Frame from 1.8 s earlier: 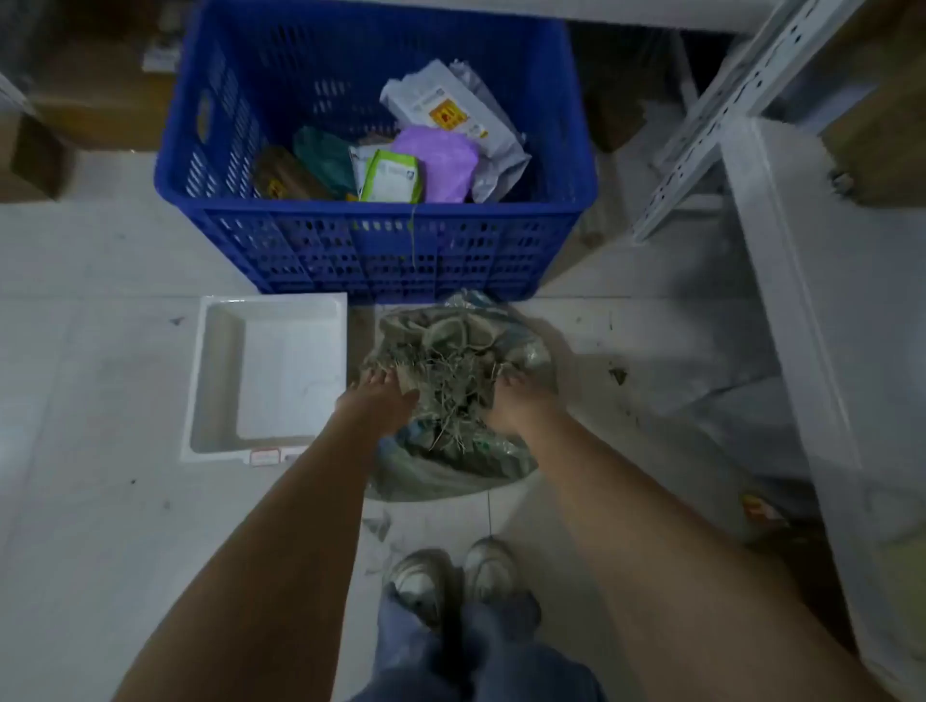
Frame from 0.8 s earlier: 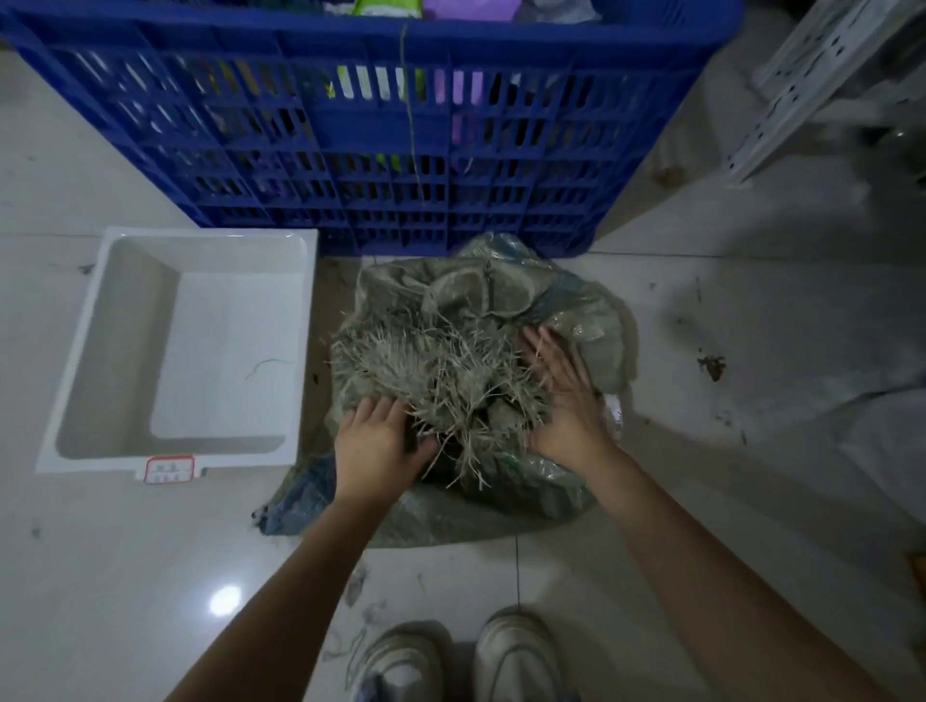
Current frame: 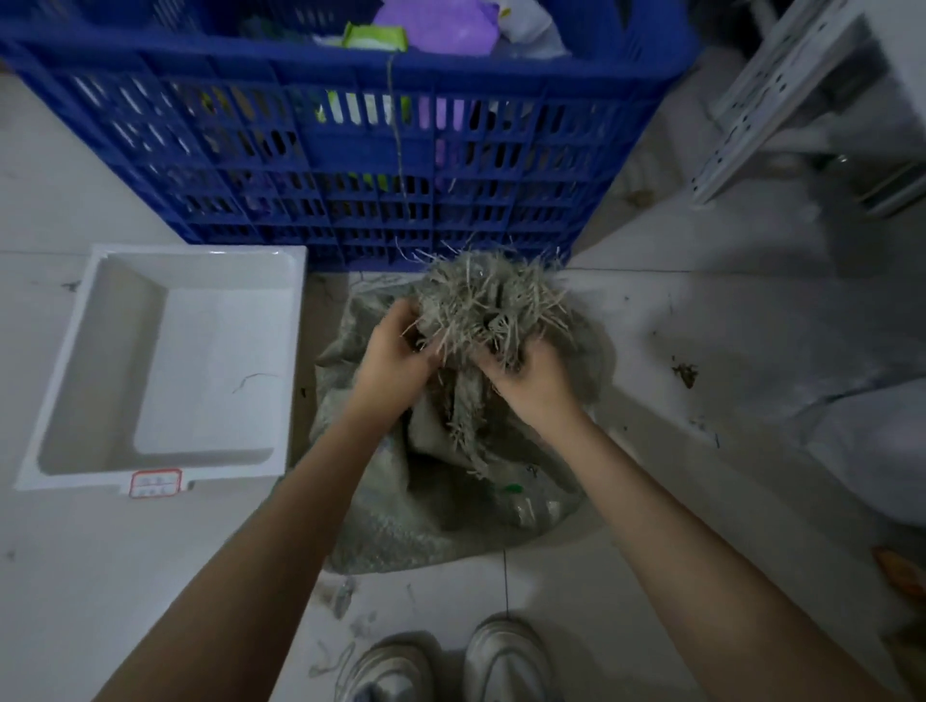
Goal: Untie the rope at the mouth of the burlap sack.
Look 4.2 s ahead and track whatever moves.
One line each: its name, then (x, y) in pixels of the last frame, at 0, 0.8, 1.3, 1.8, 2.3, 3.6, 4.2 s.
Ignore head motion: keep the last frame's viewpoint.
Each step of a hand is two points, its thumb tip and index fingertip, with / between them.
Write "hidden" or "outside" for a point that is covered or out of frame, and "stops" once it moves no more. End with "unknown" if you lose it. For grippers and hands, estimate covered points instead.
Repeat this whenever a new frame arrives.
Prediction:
green woven burlap sack: (456, 420) (489, 503) (508, 511) (532, 455) (658, 441) (548, 510) (550, 514)
thin white rope tie: hidden hidden hidden hidden (679, 151) (559, 305) (561, 326)
left hand: (448, 334)/(441, 314) (464, 163)/(443, 205) (599, 283)/(506, 275) (540, 220)/(568, 247) (575, 56)/(581, 77) (554, 307)/(524, 242) (563, 324)/(581, 311)
right hand: (470, 350)/(489, 326) (547, 317)/(555, 265) (556, 310)/(576, 272) (618, 295)/(625, 280) (782, 64)/(751, 61) (584, 282)/(592, 265) (574, 308)/(570, 306)

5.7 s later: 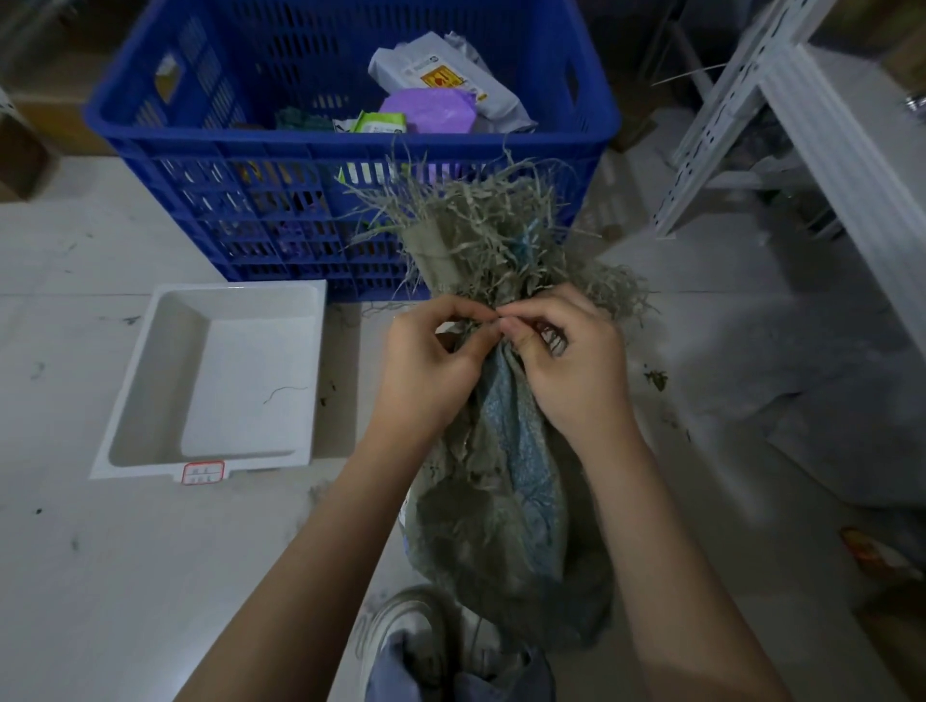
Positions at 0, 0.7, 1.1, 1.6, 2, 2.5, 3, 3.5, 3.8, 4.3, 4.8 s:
green woven burlap sack: (503, 441) (506, 439) (500, 435) (501, 427) (494, 425) (485, 437) (480, 446) (500, 431) stops
thin white rope tie: (498, 318) (497, 316) (483, 315) (487, 311) (464, 299) (461, 296) (411, 287) (415, 350) (329, 354) (277, 400) (282, 407)
left hand: (504, 313)/(503, 309) (489, 313)/(494, 315) (463, 315)/(470, 321) (471, 314)/(473, 315) (454, 312)/(458, 315) (458, 307)/(460, 309) (411, 300)/(411, 300) (391, 336)/(394, 340) (301, 357)/(299, 363) (240, 416)/(231, 415) (239, 427)/(241, 423)
right hand: (504, 311)/(497, 304) (508, 317)/(500, 308) (514, 313)/(512, 304) (510, 321)/(505, 310) (529, 317)/(537, 310) (489, 350)/(517, 322) (492, 340)/(525, 316) (413, 347)/(409, 340) (317, 360)/(313, 357) (267, 397)/(261, 395) (275, 413)/(272, 413)

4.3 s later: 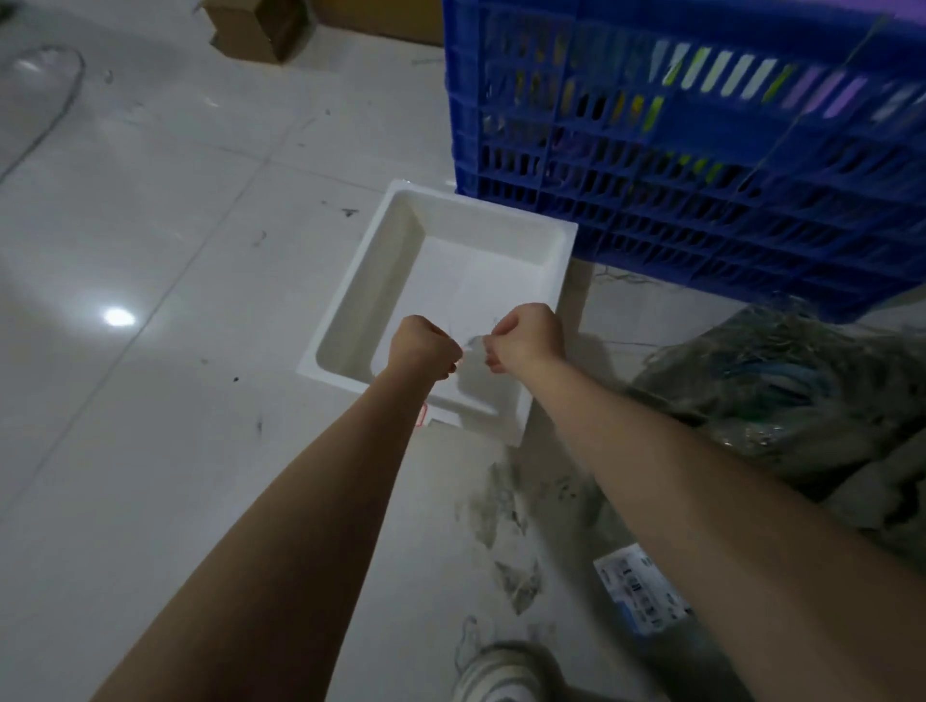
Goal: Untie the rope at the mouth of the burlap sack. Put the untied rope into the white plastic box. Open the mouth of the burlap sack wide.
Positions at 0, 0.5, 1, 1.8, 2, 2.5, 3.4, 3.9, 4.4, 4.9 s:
green woven burlap sack: (752, 470) (752, 470) (752, 470) (757, 546) (759, 550) (751, 545) outside outside (919, 580) (883, 567)
left hand: (453, 358)/(450, 355) (438, 365)/(437, 360) (454, 359)/(456, 365) (804, 379)/(769, 384) (923, 379)/(844, 389) outside/(867, 409) unknown
right hand: (487, 345)/(488, 342) (481, 364)/(485, 365) (521, 346)/(510, 353) outside outside outside/(866, 394) unknown

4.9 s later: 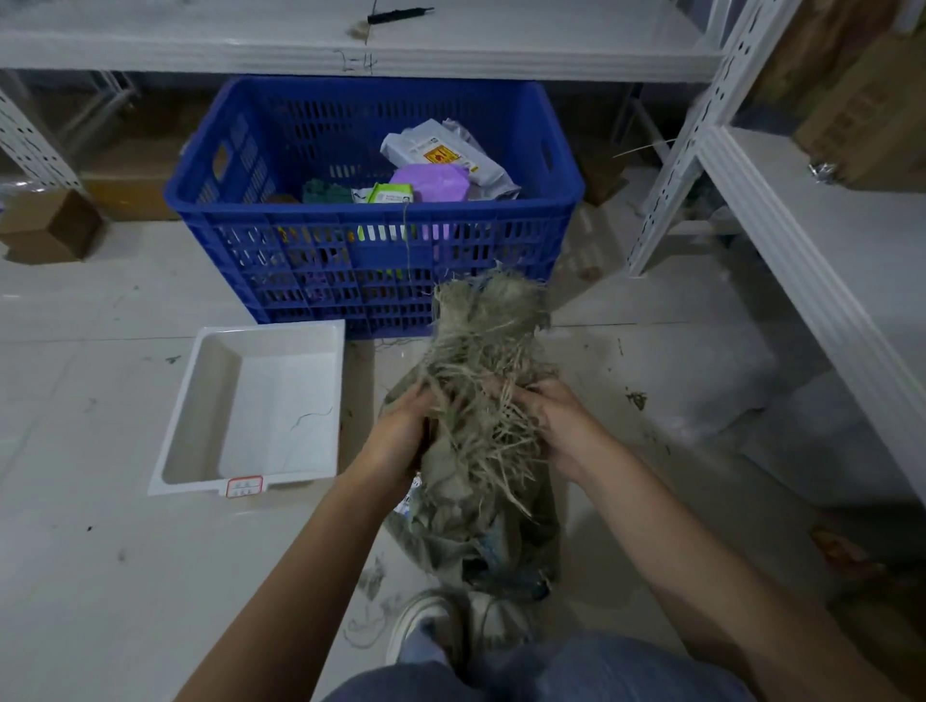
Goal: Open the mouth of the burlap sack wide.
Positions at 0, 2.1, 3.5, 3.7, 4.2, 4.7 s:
green woven burlap sack: (480, 449) (493, 467) (497, 424) (499, 460) (501, 457) (482, 486)
left hand: (450, 391)/(462, 384) (421, 423)/(419, 404) (335, 378)/(357, 362) (345, 426)/(358, 444) (514, 466)/(501, 387) (419, 396)/(417, 399)
right hand: (479, 378)/(473, 385) (555, 421)/(544, 435) (645, 342)/(615, 369) (667, 384)/(640, 388) (600, 352)/(585, 377) (595, 363)/(646, 356)

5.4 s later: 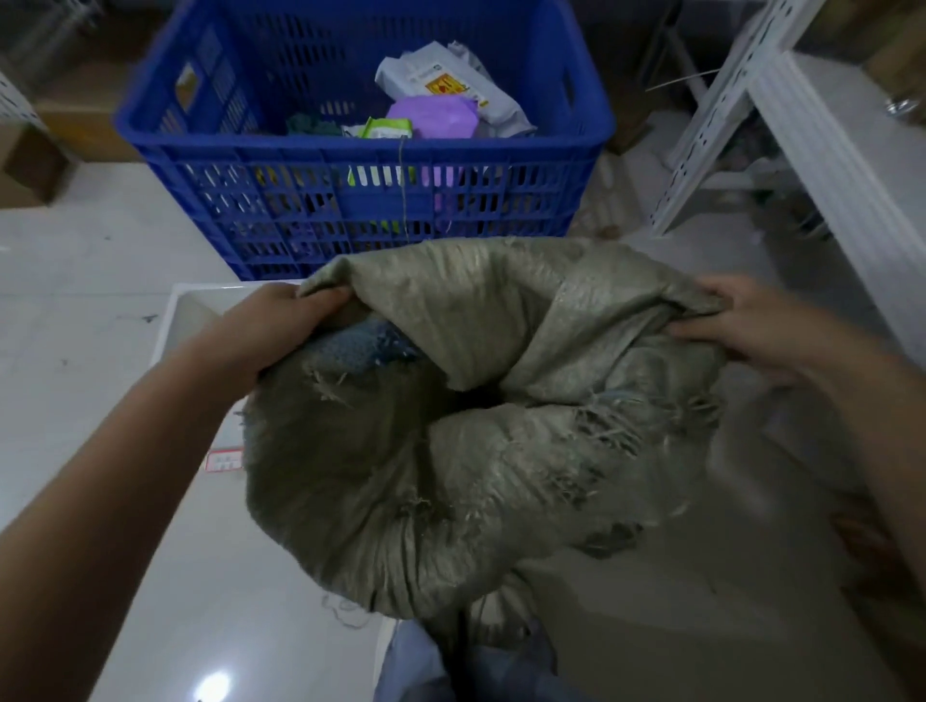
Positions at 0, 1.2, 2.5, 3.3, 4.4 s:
green woven burlap sack: (470, 412) (476, 439) (502, 430) (480, 427) (480, 443)
left hand: (358, 282)/(356, 311) (349, 378)/(373, 392) (420, 393)/(404, 367) (454, 391)/(445, 386) (364, 395)/(376, 419)
right hand: (655, 330)/(648, 306) (637, 391)/(613, 402) (591, 371)/(640, 378) (489, 416)/(571, 403) (623, 419)/(600, 423)

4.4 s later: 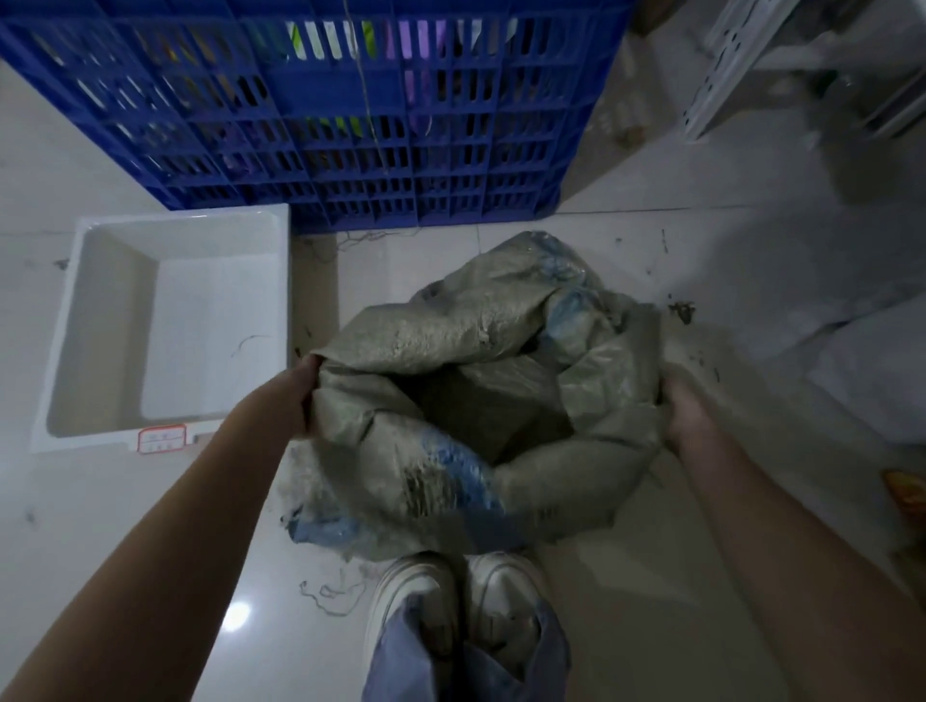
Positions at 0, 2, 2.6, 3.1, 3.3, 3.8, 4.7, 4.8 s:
green woven burlap sack: (477, 405) (485, 381) (487, 333) (470, 380) (464, 394) (458, 357) (479, 361) (481, 357)
left hand: (332, 351)/(349, 380) (401, 250)/(409, 268) (497, 367)/(497, 332) (431, 507)/(462, 414) (417, 519)/(443, 422) (390, 436)/(395, 401) (423, 343)/(383, 291) (412, 333)/(386, 283)
right hand: (653, 370)/(626, 377) (610, 226)/(574, 237) (525, 327)/(503, 324) (520, 508)/(476, 425) (472, 469)/(457, 466) (527, 436)/(523, 421) (537, 327)/(625, 306) (544, 338)/(605, 328)

